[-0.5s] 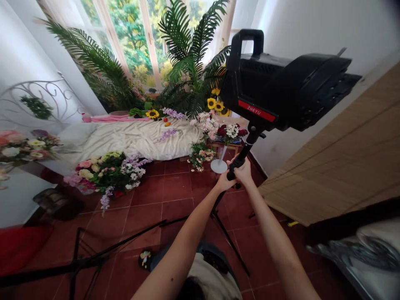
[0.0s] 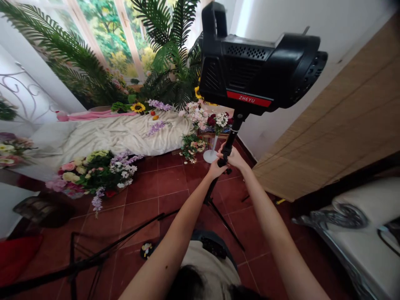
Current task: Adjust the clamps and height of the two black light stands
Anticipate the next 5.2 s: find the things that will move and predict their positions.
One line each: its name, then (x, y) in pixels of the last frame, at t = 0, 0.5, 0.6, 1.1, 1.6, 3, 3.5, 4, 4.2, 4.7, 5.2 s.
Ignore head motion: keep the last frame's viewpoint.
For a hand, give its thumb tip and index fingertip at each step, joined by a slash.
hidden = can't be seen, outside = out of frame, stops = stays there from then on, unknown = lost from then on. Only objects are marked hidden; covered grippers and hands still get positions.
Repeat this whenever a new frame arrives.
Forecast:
left hand: (231, 166)/(227, 163) (232, 166)/(227, 164) (232, 166)/(228, 165) (231, 166)/(227, 164) (231, 166)/(227, 164) (232, 165)/(227, 164) (232, 165)/(228, 164) (233, 165)/(228, 162) (227, 171)/(223, 167) (129, 266)/(128, 270) unknown
right hand: (218, 156)/(222, 150) (229, 171)/(232, 166) (231, 173)/(232, 170) (227, 172)/(230, 175) (230, 172)/(229, 179) (230, 172)/(233, 172) (231, 169)/(231, 173) (233, 168)/(230, 173) (234, 168)/(231, 174) (183, 216)/(186, 217) outside

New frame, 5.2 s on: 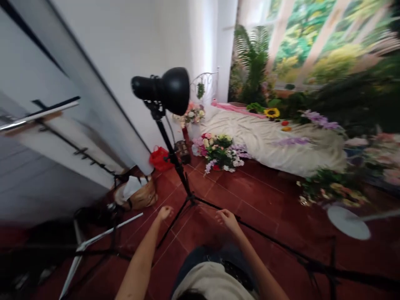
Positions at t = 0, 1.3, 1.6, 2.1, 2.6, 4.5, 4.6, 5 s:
black light stand with dome lamp: (172, 154) (171, 151) (171, 153) (171, 153) (171, 153) (169, 150) (169, 147) (161, 128)
right hand: (219, 212)/(219, 214) (178, 161)/(181, 166) (181, 160)/(182, 162) (179, 161)/(181, 164) (181, 161)/(180, 160) (168, 158)/(168, 158) (166, 156)/(167, 156) (156, 136)/(158, 131)

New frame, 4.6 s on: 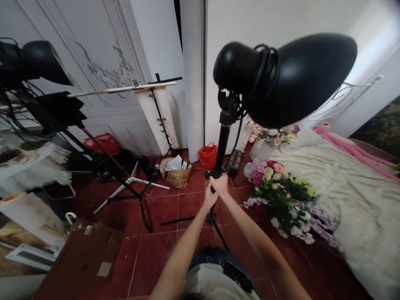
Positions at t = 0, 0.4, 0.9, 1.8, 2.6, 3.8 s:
black light stand with dome lamp: (219, 163) (221, 142) (224, 135) (230, 147) stops
right hand: (209, 173)/(211, 173) (211, 149)/(218, 144) (212, 138)/(218, 136) (230, 181)/(227, 178) (230, 185)/(225, 188) (225, 182)/(229, 190)

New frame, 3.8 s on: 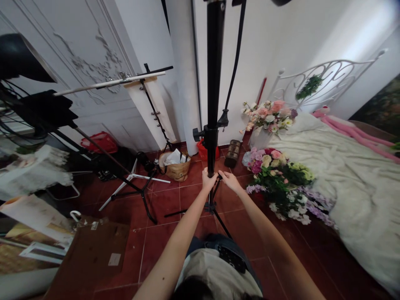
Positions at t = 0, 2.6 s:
black light stand with dome lamp: (211, 133) (217, 144)
left hand: (217, 174)/(214, 169) outside
right hand: (219, 172)/(224, 180) outside

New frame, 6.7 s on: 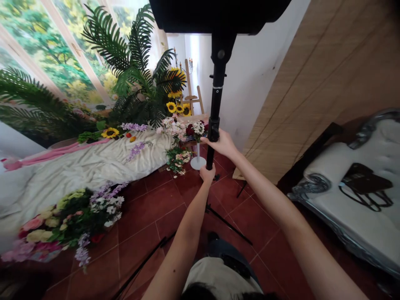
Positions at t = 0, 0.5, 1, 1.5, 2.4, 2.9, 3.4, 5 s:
right hand: (203, 140)/(209, 137) (220, 181)/(220, 173) (219, 172)/(218, 181) (220, 176)/(221, 181) (218, 176)/(218, 178) (220, 172)/(214, 183) (221, 172)/(217, 185) outside

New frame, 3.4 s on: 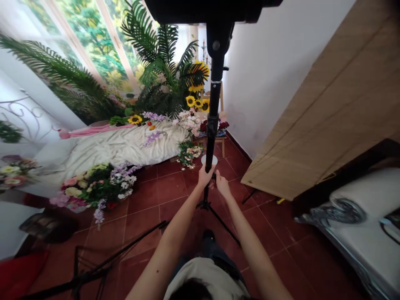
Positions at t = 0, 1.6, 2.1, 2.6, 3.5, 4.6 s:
left hand: (214, 166)/(212, 166) outside outside outside outside outside
right hand: (217, 171)/(211, 183) outside outside outside outside unknown

